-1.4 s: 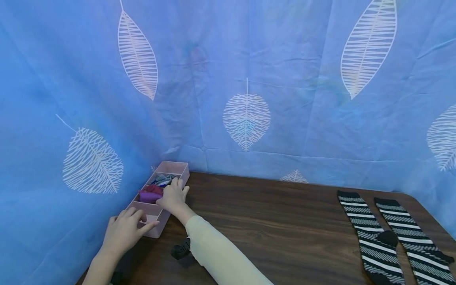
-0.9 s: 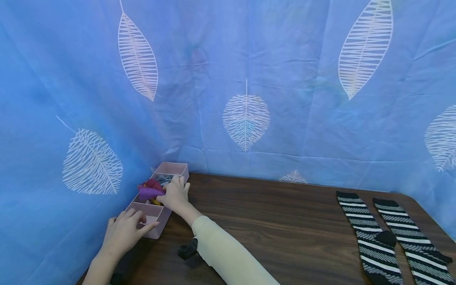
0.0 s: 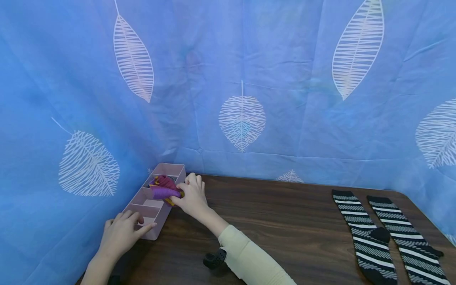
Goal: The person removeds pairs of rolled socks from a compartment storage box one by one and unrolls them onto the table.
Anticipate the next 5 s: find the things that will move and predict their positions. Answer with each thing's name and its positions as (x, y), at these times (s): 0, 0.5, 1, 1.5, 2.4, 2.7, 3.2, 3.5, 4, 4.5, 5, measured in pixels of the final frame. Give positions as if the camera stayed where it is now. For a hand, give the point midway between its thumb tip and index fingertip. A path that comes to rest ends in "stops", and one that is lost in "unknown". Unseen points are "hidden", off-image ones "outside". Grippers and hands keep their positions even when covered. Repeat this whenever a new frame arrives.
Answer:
magenta sock with purple cuff and yellow stripes: (165, 188) (189, 198) (212, 204) (238, 207) (267, 220) (266, 224) (268, 229) (268, 230) (268, 229) (269, 226) (268, 224)
left hand: (154, 226) (154, 226) (154, 226) (155, 226) (155, 226) (155, 223) (179, 212) (207, 205) (256, 223) (272, 257) (272, 264)
right hand: (178, 194) (205, 201) (229, 205) (255, 209) (285, 219) (283, 224) (282, 226) (285, 225) (285, 222) (283, 217) (277, 211)

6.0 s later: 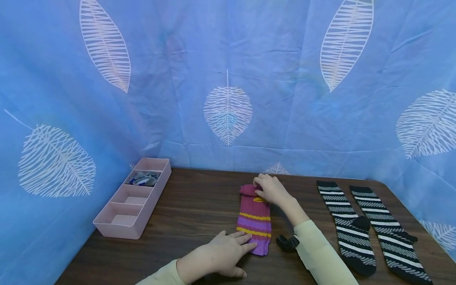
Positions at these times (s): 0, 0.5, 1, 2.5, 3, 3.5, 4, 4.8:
magenta sock with purple cuff and yellow stripes: (254, 215) (254, 214) (254, 214) (254, 217) (253, 218) (243, 210) (241, 202) (251, 201)
right hand: (260, 190) (259, 190) (260, 182) (259, 175) (254, 188) (264, 184) (275, 191) (284, 212)

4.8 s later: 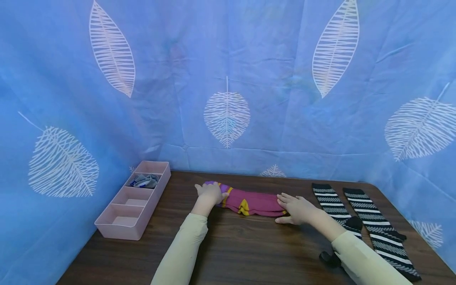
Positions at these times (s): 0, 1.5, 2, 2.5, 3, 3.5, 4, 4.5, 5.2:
magenta sock with purple cuff and yellow stripes: (249, 202) (274, 221) (291, 222) (305, 222) (306, 219) (305, 219) (306, 219) (306, 218) (307, 214)
magenta sock with purple cuff and yellow stripes: hidden (292, 240) (315, 243) (333, 237) (334, 231) stops
left hand: (227, 190) (270, 196) (289, 198) (304, 197) (308, 195) (303, 192) stops
right hand: (281, 212) (299, 267) (313, 270) (330, 268) (329, 263) (329, 258) (330, 261) (330, 259) (332, 254)

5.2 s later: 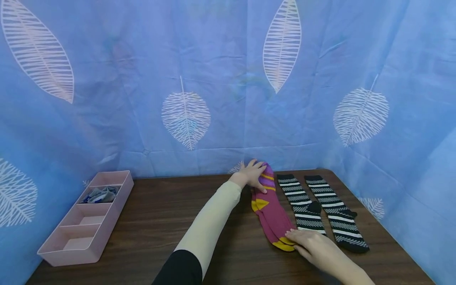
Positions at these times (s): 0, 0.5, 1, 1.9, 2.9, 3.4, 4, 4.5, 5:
magenta sock with purple cuff and yellow stripes: (271, 207) (269, 204) (261, 200) (235, 213) (236, 214) (230, 212) stops
right hand: (295, 241) (294, 238) (283, 235) (253, 252) (253, 254) (255, 236) (254, 236) (243, 239) (211, 234)

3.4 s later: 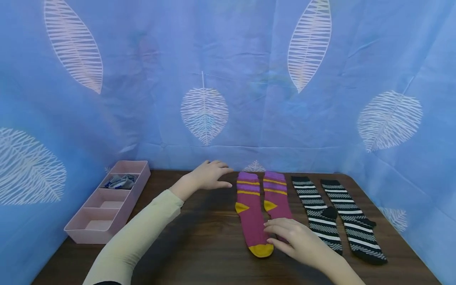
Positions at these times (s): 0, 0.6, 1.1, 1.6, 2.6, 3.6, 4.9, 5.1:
left hand: (238, 178) (197, 193) (160, 210) (130, 216) (109, 227) stops
right hand: (270, 238) (269, 237) (257, 239) (226, 232) (164, 208) (140, 186) (130, 183) (131, 181)

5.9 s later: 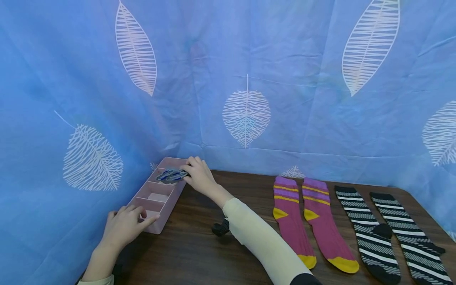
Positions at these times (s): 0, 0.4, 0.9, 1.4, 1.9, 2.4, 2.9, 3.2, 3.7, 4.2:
pair of gray socks: (172, 176) (180, 177) (200, 185) (214, 208) (224, 215) (226, 220) stops
left hand: (157, 219) (158, 219) (158, 218) (158, 219) (159, 218) (175, 210) (213, 217) (227, 230) (235, 246) (235, 247)
right hand: (186, 172) (195, 173) (216, 182) (228, 203) (239, 215) (245, 218) (241, 215) (235, 214) (234, 213) (232, 206)

